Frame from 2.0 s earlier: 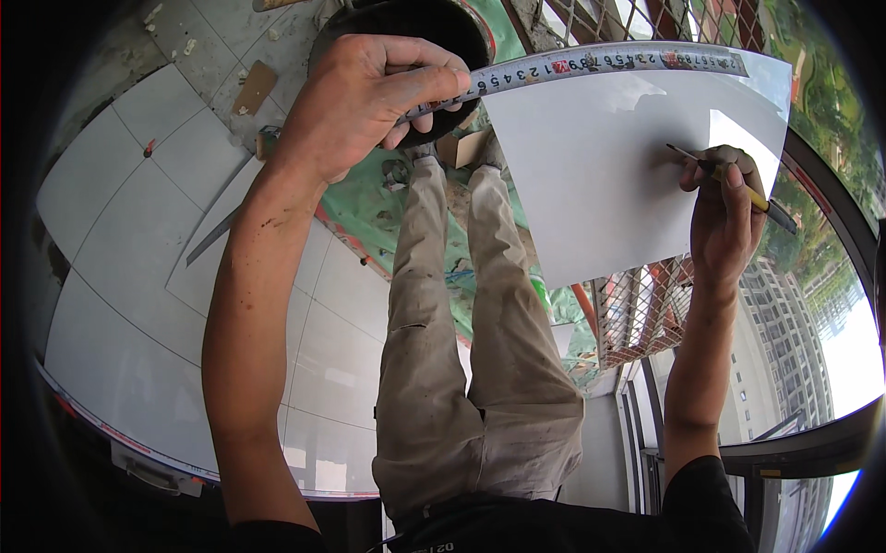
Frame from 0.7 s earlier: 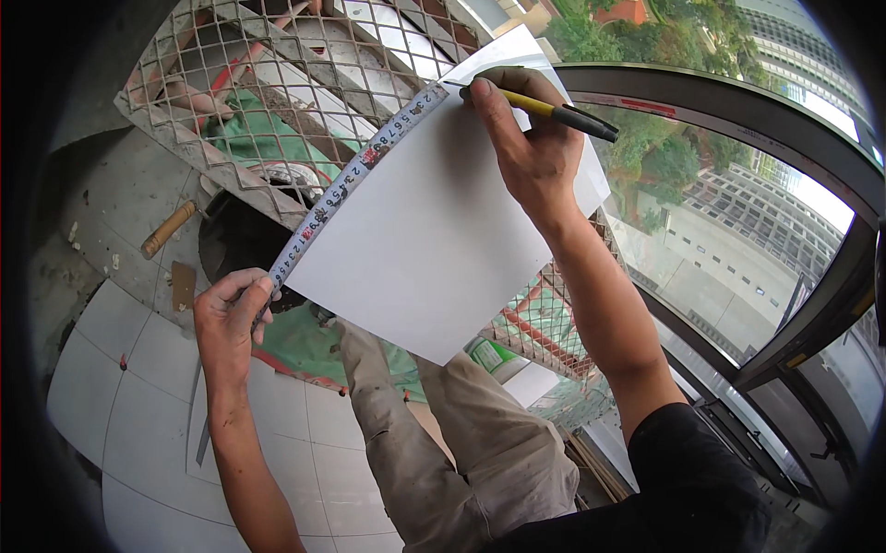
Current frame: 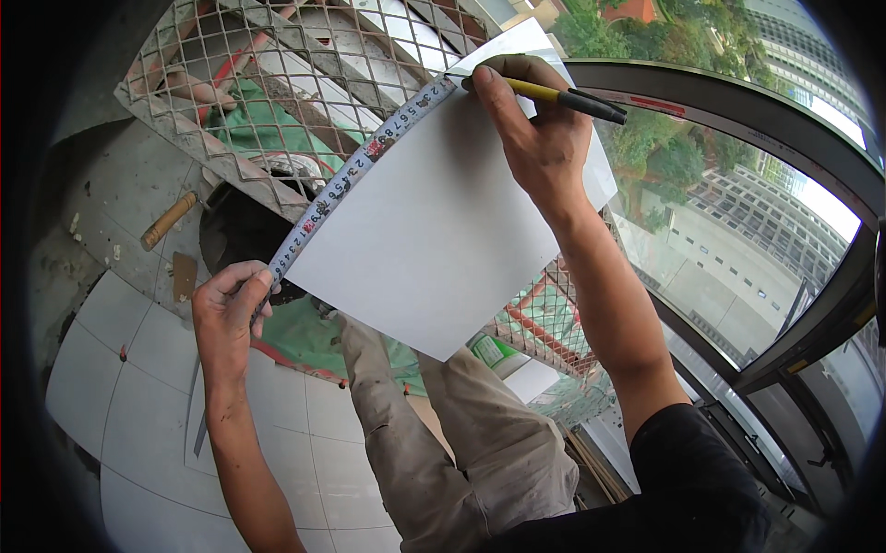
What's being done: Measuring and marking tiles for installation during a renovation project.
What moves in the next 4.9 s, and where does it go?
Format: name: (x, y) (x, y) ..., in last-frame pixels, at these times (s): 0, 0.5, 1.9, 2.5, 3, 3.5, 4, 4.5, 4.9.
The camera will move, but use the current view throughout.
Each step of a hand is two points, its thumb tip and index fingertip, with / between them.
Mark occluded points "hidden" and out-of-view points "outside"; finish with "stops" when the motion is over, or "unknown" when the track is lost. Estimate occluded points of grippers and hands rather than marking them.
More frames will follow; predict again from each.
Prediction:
metal measuring tape strip: (336, 188) (336, 192) (411, 275) (399, 296) (400, 295) (410, 290) (281, 149) (355, 282) (578, 524)
yellow and black marker pen: (545, 94) (551, 96) (599, 187) (602, 183) (610, 182) (604, 190) (582, 275) (575, 303) (487, 421)
left hand: (263, 273)/(269, 273) (264, 274)/(270, 273) (355, 324)/(358, 325) (363, 326)/(366, 327) (365, 322)/(368, 323) (366, 327)/(369, 330) (251, 264)/(257, 259) (330, 334)/(316, 328) outside
right hand: (479, 77)/(483, 74) (482, 79)/(486, 79) (546, 171)/(547, 169) (554, 165)/(549, 166) (557, 163)/(555, 164) (554, 171)/(552, 173) (563, 280)/(551, 301) (556, 303)/(542, 305) (455, 507)/(434, 483)

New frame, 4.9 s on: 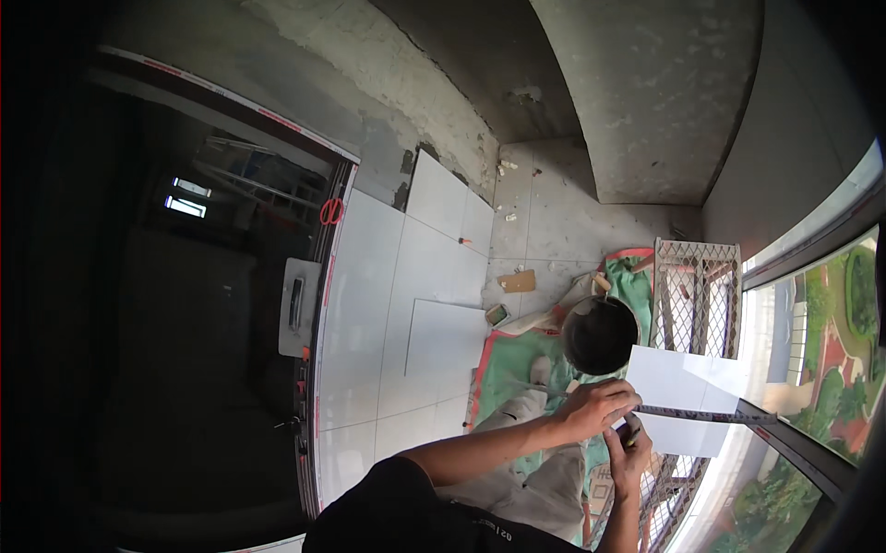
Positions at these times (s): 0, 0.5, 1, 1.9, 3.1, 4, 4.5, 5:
metal measuring tape strip: (676, 413) (517, 323) (367, 305) (411, 100) (393, 93) (387, 100) (382, 102) (409, 87)
yellow and black marker pen: (622, 442) (541, 374) (432, 241) (405, 109) (378, 122) (383, 116) (383, 112) hidden
left hand: (628, 407)/(634, 400) (488, 321)/(489, 306) (360, 285)/(357, 273) (374, 208)/(386, 204) (377, 181)/(378, 189) (368, 188)/(369, 184) (373, 190)/(374, 187) (428, 184)/(432, 191)
right hand: (609, 430)/(619, 416) (524, 369)/(521, 391) (418, 246)/(419, 264) (396, 129)/(398, 135) (371, 134)/(385, 134) (379, 132)/(383, 135) (380, 130)/(383, 130) (406, 113)/(409, 112)

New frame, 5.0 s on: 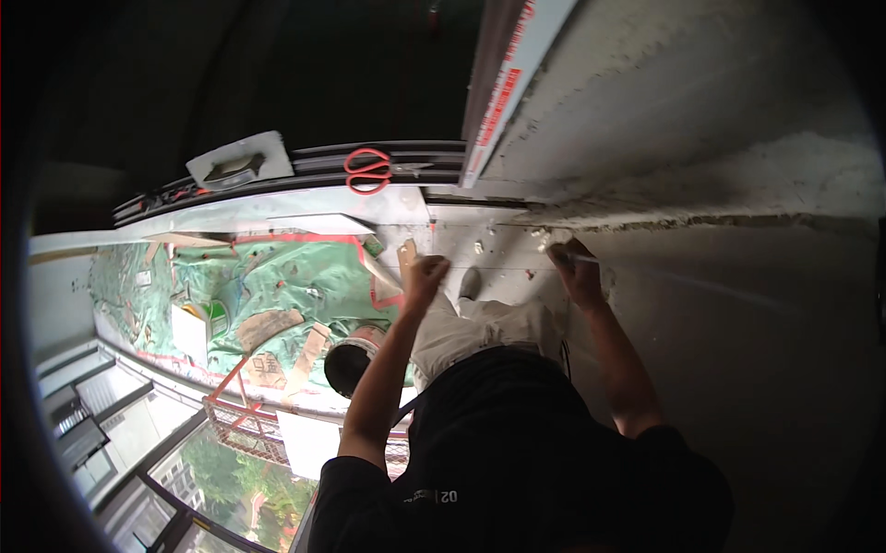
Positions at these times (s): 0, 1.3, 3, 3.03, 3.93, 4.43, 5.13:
metal measuring tape strip: (595, 261) (600, 248) (610, 228) stops
yellow and black marker pen: hidden (564, 235) (566, 200) stops
left hand: (448, 263)/(445, 257) (448, 208)/(461, 210) (422, 186)/(433, 182) stops
right hand: (550, 254)/(555, 251) (542, 225)/(541, 234) (542, 194)/(543, 203) stops

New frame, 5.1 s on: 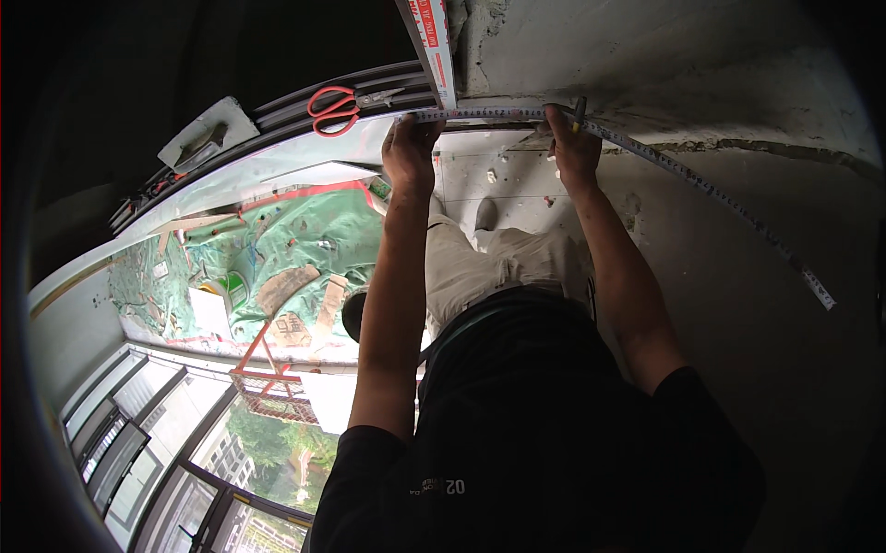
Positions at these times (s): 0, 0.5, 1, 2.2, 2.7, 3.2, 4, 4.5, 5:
metal measuring tape strip: (630, 144) (628, 143) (627, 142) (625, 141) (623, 149) (574, 181) (244, 350) (192, 421) (243, 434)
yellow and black marker pen: (577, 118) (578, 116) (577, 117) (580, 114) (581, 124) (555, 165) (326, 257) (245, 294) (209, 297)
left hand: (407, 117)/(418, 110) (406, 117)/(420, 110) (409, 118)/(421, 110) (407, 116)/(419, 111) (409, 123)/(421, 114) (436, 165)/(445, 159) (218, 356)/(218, 344) (207, 430)/(208, 420) (249, 435)/(252, 427)
right hand: (549, 110)/(549, 116) (549, 108)/(550, 117) (552, 113)/(553, 118) (549, 112)/(551, 119) (549, 115)/(549, 123) (522, 161)/(524, 172) (315, 270)/(337, 278) (248, 307)/(266, 305) (213, 308)/(225, 298)

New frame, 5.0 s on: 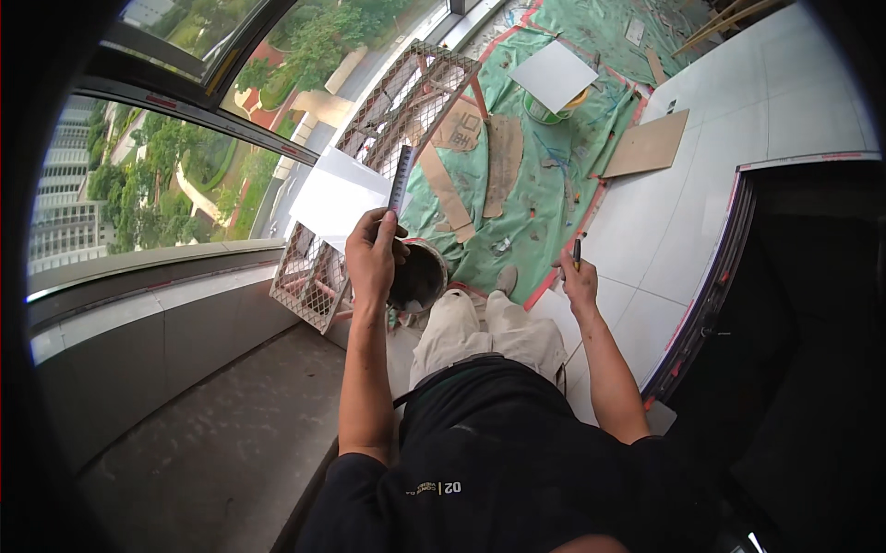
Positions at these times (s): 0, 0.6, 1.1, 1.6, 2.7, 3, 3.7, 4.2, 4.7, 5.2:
metal measuring tape strip: (400, 182) (366, 244) (363, 245) (395, 235) (421, 167) (420, 171) (382, 268) stops
yellow and black marker pen: (577, 254) (510, 170) (422, 133) (381, 138) (336, 184) (338, 181) (345, 223) (343, 233) stops
white rectangular tile: (336, 196) (336, 196) (336, 196) (365, 193) (377, 206) (378, 207) (374, 220) stops
left hand: (393, 212)/(400, 215) (372, 258)/(380, 261) (368, 257)/(374, 259) (397, 242)/(405, 246) (423, 173)/(430, 169) (424, 178)/(430, 176) (388, 274)/(391, 272) stops
right hand: (564, 249)/(557, 264) (501, 178)/(511, 188) (416, 148)/(426, 156) (377, 147)/(391, 146) (329, 186)/(332, 180) (331, 187)/(332, 186) (348, 239)/(358, 234) (326, 236)/(349, 240) (330, 237)/(345, 243) (349, 243)/(345, 244)

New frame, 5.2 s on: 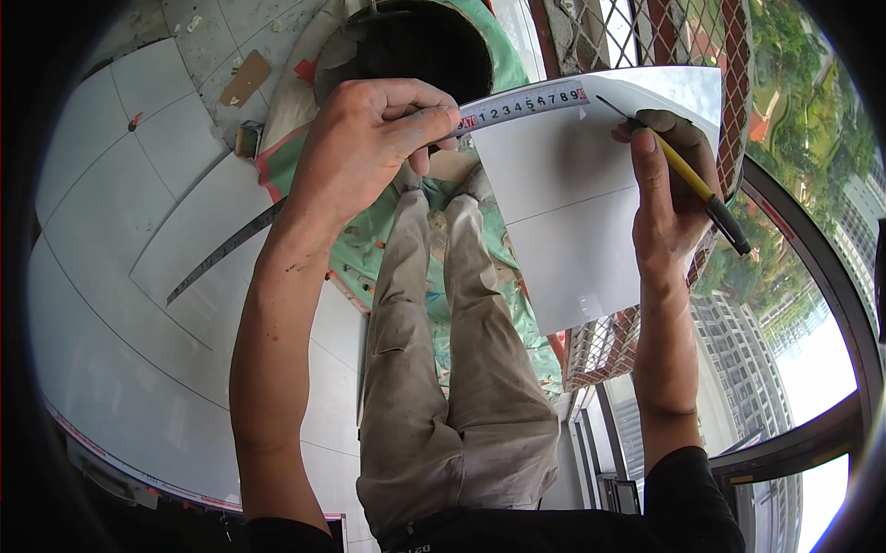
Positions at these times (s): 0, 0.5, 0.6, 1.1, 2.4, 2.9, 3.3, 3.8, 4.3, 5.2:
metal measuring tape strip: (485, 115) (486, 115) (485, 116) (484, 116) (520, 228) (564, 248) (575, 168) (553, 163) (566, 163) (552, 164)
yellow and black marker pen: (684, 169) (665, 160) (664, 159) (661, 155) (656, 261) (671, 260) (749, 145) (732, 139) (736, 140) (740, 140)
left hand: (457, 114)/(456, 116) (454, 115)/(456, 117) (454, 115)/(457, 119) (454, 117)/(457, 118) (495, 227)/(493, 225) (529, 254)/(519, 250) (475, 196)/(462, 192) (472, 180)/(458, 184) stops
right hand: (636, 136)/(644, 114) (611, 118)/(623, 105) (608, 118)/(621, 106) (606, 117)/(619, 105) (617, 219)/(625, 224) (649, 229)/(647, 211) (723, 136)/(718, 144) (717, 130)/(723, 138) (726, 136)/(721, 157) (724, 133)/(720, 151)

